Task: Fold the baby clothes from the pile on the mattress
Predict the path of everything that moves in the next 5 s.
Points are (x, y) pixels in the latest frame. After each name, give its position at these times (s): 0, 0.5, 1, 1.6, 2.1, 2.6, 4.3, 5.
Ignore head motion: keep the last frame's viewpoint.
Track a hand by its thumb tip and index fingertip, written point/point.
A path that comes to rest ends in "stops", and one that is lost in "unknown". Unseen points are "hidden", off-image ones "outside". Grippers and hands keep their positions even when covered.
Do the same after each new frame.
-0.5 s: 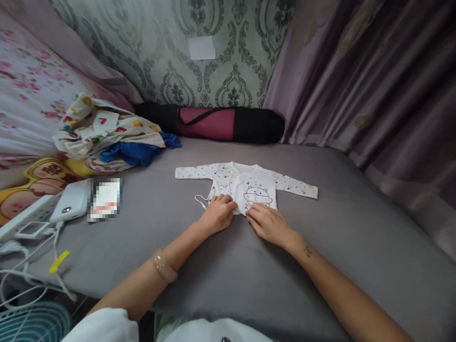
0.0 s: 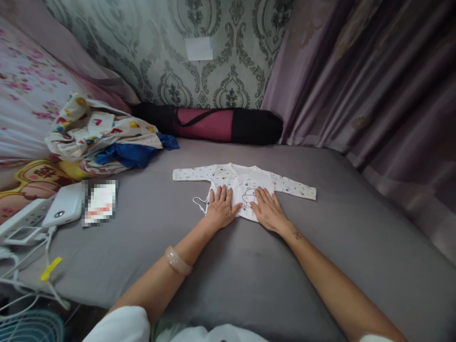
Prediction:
left hand: (241, 204)/(232, 190) (229, 199)/(225, 187) (228, 198)/(223, 188) (223, 195)/(220, 186) (223, 197)/(219, 187) (222, 197)/(218, 187) (276, 155)/(280, 167) (260, 161)/(261, 156)
right hand: (252, 203)/(256, 191) (235, 197)/(235, 185) (226, 181)/(228, 173) (230, 168)/(234, 161) (262, 173)/(270, 169) (279, 179)/(289, 176) (291, 168)/(291, 165) (271, 188)/(273, 177)

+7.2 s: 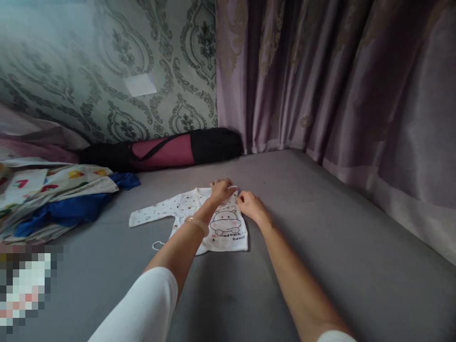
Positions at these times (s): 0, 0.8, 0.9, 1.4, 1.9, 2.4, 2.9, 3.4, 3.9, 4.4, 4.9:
white patterned baby shirt: (212, 220) (210, 220) (210, 220) (210, 219) (205, 220) (206, 219) (207, 219) (205, 218) (209, 217) (209, 217) (201, 221)
left hand: (236, 187)/(232, 185) (201, 201)/(197, 203) (199, 200)/(197, 201) (197, 197)/(195, 197) (183, 199)/(181, 195) (150, 210)/(151, 207) (139, 216)/(133, 215) (137, 218)/(131, 221) (137, 212)/(130, 211) (132, 212)/(126, 210) (159, 191)/(156, 186)
right hand: (239, 198)/(237, 201) (234, 199)/(232, 190) (233, 199)/(232, 190) (232, 200)/(232, 191) (222, 197)/(226, 187) (218, 200)/(226, 190) unknown

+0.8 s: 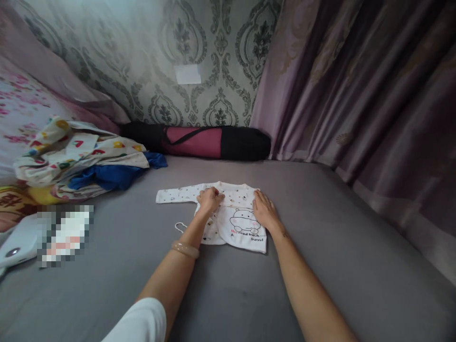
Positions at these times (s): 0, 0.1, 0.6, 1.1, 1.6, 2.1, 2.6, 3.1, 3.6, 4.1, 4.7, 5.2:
white patterned baby shirt: (228, 216) (228, 216) (228, 215) (224, 215) (224, 215) (223, 215) (221, 213) (224, 212) (225, 212) (219, 214) (225, 215) (227, 214)
left hand: (222, 196)/(218, 196) (221, 194)/(219, 195) (220, 191)/(218, 190) (208, 189)/(206, 185) (176, 193)/(176, 190) (166, 196)/(160, 193) (163, 197)/(157, 199) (164, 191)/(159, 189) (161, 190)/(155, 187) (192, 178)/(188, 172) (203, 197)/(205, 187) (211, 204)/(215, 196)
right hand: (255, 201)/(254, 192) (255, 201)/(254, 192) (254, 202)/(254, 193) (246, 197)/(250, 187) (241, 198)/(249, 191) unknown

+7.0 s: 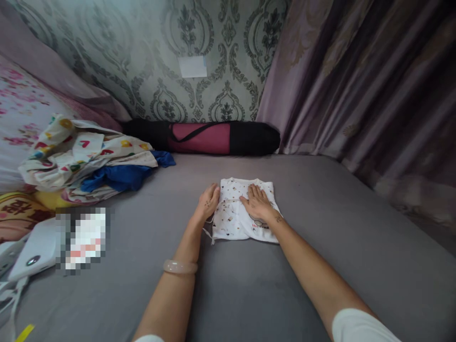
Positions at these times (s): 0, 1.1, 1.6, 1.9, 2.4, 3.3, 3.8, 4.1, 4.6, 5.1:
white patterned baby shirt: (245, 210) (245, 210) (248, 211) (250, 210) (252, 212) (252, 210) (252, 210) (252, 207) (251, 198) (249, 189)
left hand: (218, 188)/(219, 185) (207, 191)/(211, 185) (210, 216)/(205, 216) (202, 228)/(202, 227) (231, 218)/(233, 209) (224, 233)/(226, 222) (218, 231)/(223, 223) (222, 224)/(222, 219) (225, 191)/(218, 198) (221, 176)/(222, 176)
right hand: (241, 196)/(250, 187) (218, 192)/(221, 183) (257, 189)/(252, 184) (277, 192)/(270, 189) (285, 195)/(277, 192) (283, 236)/(279, 231) (294, 238)/(280, 231) (281, 231)/(280, 227) (279, 199)/(276, 201) (275, 181)/(272, 179)

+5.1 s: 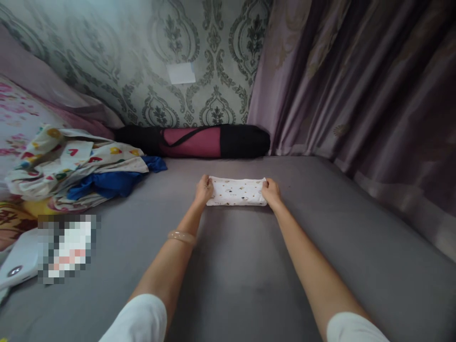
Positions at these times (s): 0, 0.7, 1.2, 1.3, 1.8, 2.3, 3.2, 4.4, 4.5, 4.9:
left hand: (210, 180)/(211, 180) (212, 183)/(209, 185) (213, 189)/(211, 184) (215, 195)/(215, 188) (208, 199)/(209, 192) (206, 199)/(208, 191) (198, 195)/(201, 188) (224, 191)/(219, 185) (225, 190)/(221, 183) (231, 193)/(227, 186)
right hand: (264, 183)/(262, 181) (263, 184)/(264, 189) (246, 190)/(247, 181) (245, 193)/(246, 184) (233, 189)/(234, 179) (224, 192)/(225, 185) (206, 193)/(207, 186) (252, 192)/(253, 184) (250, 192)/(250, 183) (240, 197)/(238, 187)

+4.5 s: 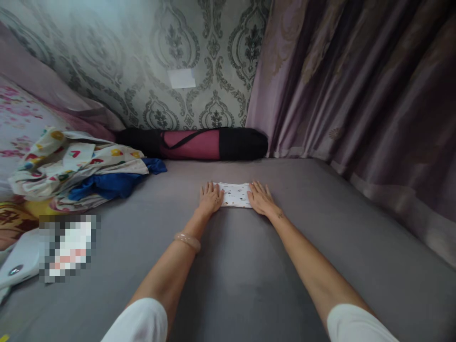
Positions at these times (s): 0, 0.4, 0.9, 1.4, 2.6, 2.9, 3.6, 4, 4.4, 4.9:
white patterned baby shirt: (235, 195) (235, 195) (235, 195) (235, 195) (234, 219) (236, 218) (220, 217) (212, 220) (215, 218) (214, 217)
left hand: (224, 191)/(220, 185) (230, 194)/(226, 187) (218, 192)/(213, 187) (214, 192)/(208, 194) (231, 217)/(230, 208) (235, 217)/(231, 206) (218, 215)/(222, 210) (197, 211)/(202, 224) (206, 218)/(204, 215) (197, 214)/(196, 209)
right hand: (248, 193)/(249, 185) (238, 198)/(237, 189) (247, 195)/(248, 188) (257, 195)/(261, 196) (256, 214)/(256, 213) (258, 212)/(256, 206) (217, 207)/(217, 202) (202, 214)/(205, 209) (225, 199)/(220, 198) (211, 221)/(210, 208)

